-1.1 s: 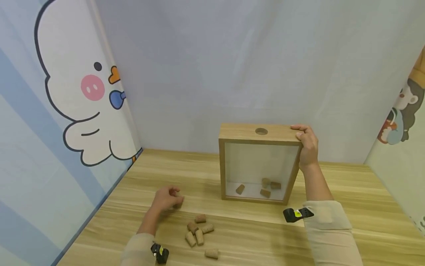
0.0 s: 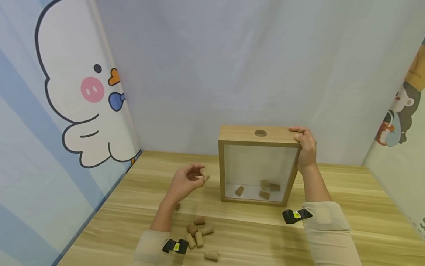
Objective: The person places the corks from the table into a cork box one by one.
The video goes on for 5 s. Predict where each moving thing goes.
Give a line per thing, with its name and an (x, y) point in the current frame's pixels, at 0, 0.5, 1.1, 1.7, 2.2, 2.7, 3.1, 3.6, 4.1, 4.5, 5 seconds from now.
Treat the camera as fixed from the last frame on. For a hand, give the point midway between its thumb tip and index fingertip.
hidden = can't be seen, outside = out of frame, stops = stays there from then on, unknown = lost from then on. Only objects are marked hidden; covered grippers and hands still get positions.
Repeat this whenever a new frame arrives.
light tan cork: (204, 173) (213, 155) (225, 136) (249, 122) (262, 122) (261, 125) (267, 154) (276, 195) stops
left hand: (204, 170) (213, 154) (225, 137) (249, 124) (258, 124) (258, 125) (254, 128) (244, 156) (234, 180) (221, 189) (208, 196)

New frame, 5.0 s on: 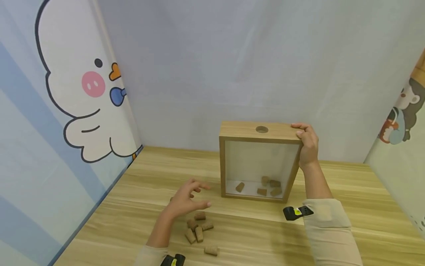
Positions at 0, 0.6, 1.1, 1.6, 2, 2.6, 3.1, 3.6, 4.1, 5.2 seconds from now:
brown cork: (176, 200) (176, 200) (176, 200) (176, 200) (175, 200) (186, 195) (203, 186) (214, 171) (222, 160) (254, 127)
left hand: (208, 192) (191, 192) (179, 194) (177, 196) (177, 198) (188, 195) (206, 184) (216, 169) (225, 159) (251, 129)

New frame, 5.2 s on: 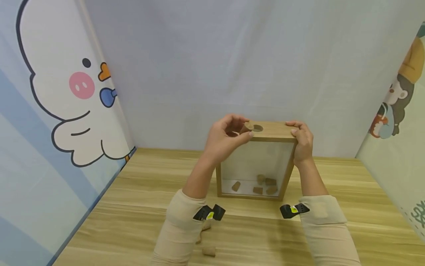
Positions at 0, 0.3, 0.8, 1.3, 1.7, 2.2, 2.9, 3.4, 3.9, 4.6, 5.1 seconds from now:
brown cork: (249, 126) (256, 117) (258, 114) (266, 186) stops
brown cork: (197, 217) (197, 217) (197, 217) (197, 217) (197, 217) (197, 217) (197, 217) (197, 217) (198, 215) (206, 200) (217, 178)
left hand: (246, 128) (254, 119) (256, 114) (253, 116) (252, 126) (242, 170) (205, 200) (196, 206) (198, 210) (205, 198) (216, 178)

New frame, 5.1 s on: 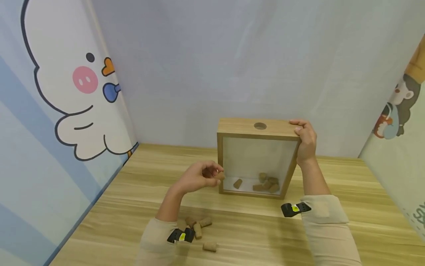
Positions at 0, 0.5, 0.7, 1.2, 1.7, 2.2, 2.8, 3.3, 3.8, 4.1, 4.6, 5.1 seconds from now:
brown cork: (220, 175) (232, 149) (237, 141) (252, 119) (263, 118) (252, 183) stops
left hand: (219, 175) (229, 150) (234, 143) (248, 122) (257, 119) (253, 119) (233, 143) (225, 176) (196, 197) (190, 205) (190, 212) (189, 215)

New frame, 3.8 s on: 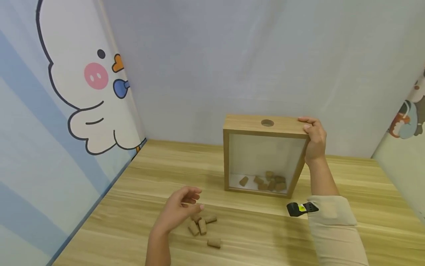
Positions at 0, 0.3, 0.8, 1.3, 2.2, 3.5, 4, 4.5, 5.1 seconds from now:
brown cork: (196, 217) (196, 217) (196, 217) (196, 217) (196, 207) (233, 164) (247, 143) (261, 114) (267, 113)
left hand: (202, 194) (196, 201) (196, 208) (195, 211) (195, 200) (232, 162) (245, 143) (257, 117) (264, 115)

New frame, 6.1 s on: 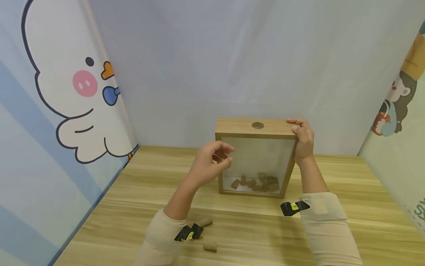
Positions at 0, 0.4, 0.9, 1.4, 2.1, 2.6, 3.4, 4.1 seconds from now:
light tan cork: (189, 233) (189, 233) (189, 233) (189, 233) (189, 233) (189, 232) (190, 203) (211, 175)
left hand: (228, 154) (219, 166) (201, 183) (187, 197) (191, 223) (189, 227) (190, 198) (211, 171)

